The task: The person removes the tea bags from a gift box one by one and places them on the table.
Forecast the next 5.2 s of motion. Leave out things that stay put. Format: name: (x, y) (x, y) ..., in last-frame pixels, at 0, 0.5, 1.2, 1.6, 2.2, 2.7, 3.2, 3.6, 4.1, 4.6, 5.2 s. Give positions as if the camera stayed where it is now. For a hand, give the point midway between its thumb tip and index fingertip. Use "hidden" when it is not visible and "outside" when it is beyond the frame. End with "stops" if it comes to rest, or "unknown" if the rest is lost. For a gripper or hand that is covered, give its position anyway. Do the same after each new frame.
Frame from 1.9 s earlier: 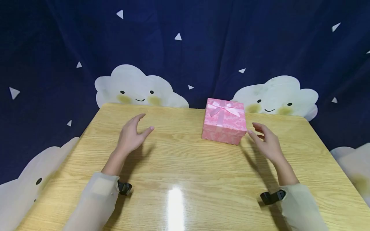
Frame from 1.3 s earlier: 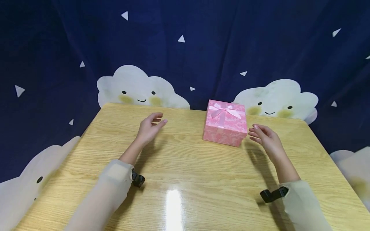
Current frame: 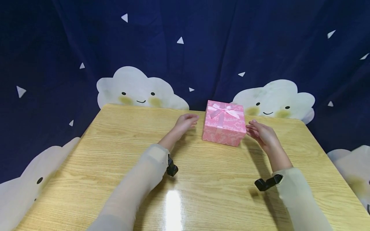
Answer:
pink gift box base: (222, 137) (222, 137) (222, 137) (221, 137) (221, 138) (219, 141) (217, 144) (214, 148) (211, 152) (207, 157) (200, 161)
pink box lid with bow: (225, 117) (225, 117) (225, 117) (225, 117) (224, 118) (222, 121) (220, 123) (217, 126) (213, 130) (209, 133) (201, 137)
left hand: (200, 116) (206, 115) (207, 116) (207, 115) (208, 116) (206, 119) (203, 123) (200, 126) (196, 130) (190, 133) (181, 138)
right hand: (252, 121) (248, 120) (247, 121) (246, 121) (244, 123) (242, 125) (239, 128) (237, 132) (234, 135) (229, 138) (223, 140)

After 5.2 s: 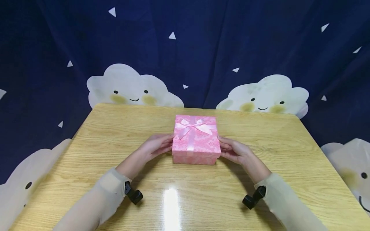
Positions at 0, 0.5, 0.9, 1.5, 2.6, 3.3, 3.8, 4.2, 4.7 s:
pink gift box base: (195, 159) (189, 162) (184, 163) (183, 163) (188, 163) stops
pink box lid with bow: (196, 135) (190, 136) (185, 137) (185, 137) (190, 138) stops
left hand: (176, 136) (169, 139) (165, 140) (165, 139) (170, 141) stops
right hand: (218, 138) (212, 140) (208, 141) (209, 142) (213, 141) (213, 140) (214, 141) stops

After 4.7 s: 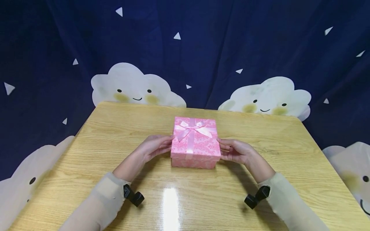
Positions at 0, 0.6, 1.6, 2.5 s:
pink box lid with bow: (195, 137) (195, 137) (197, 132) (204, 122)
left hand: (175, 139) (175, 138) (175, 134) (182, 122)
right hand: (219, 141) (219, 140) (220, 136) (227, 127)

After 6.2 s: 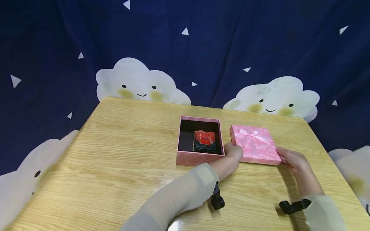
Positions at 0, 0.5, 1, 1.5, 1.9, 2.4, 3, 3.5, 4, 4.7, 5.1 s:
red and black tea bag: (205, 141) (205, 141) (205, 141) (205, 141) (205, 141) (205, 141) (205, 141) (205, 141) (209, 146) (217, 146) (219, 145)

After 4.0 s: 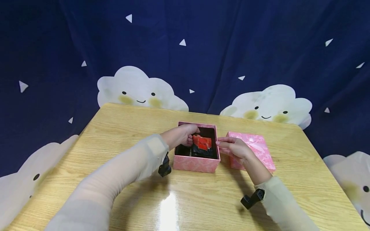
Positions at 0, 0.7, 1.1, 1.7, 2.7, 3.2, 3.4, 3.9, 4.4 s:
red and black tea bag: (202, 145) (207, 142) (208, 142) (209, 142) (206, 131) (201, 125) (197, 122) (189, 121) (181, 118)
left hand: (198, 134) (208, 136) (208, 136) (202, 136) (196, 129) (191, 122) (187, 121) (177, 121) (170, 118)

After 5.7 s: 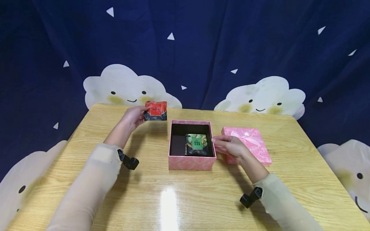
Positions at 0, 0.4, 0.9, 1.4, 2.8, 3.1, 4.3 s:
red and black tea bag: (156, 111) (155, 110) (156, 110) (156, 114) (159, 120) stops
left hand: (152, 108) (151, 107) (152, 107) (152, 110) (154, 121) (153, 120) (164, 117)

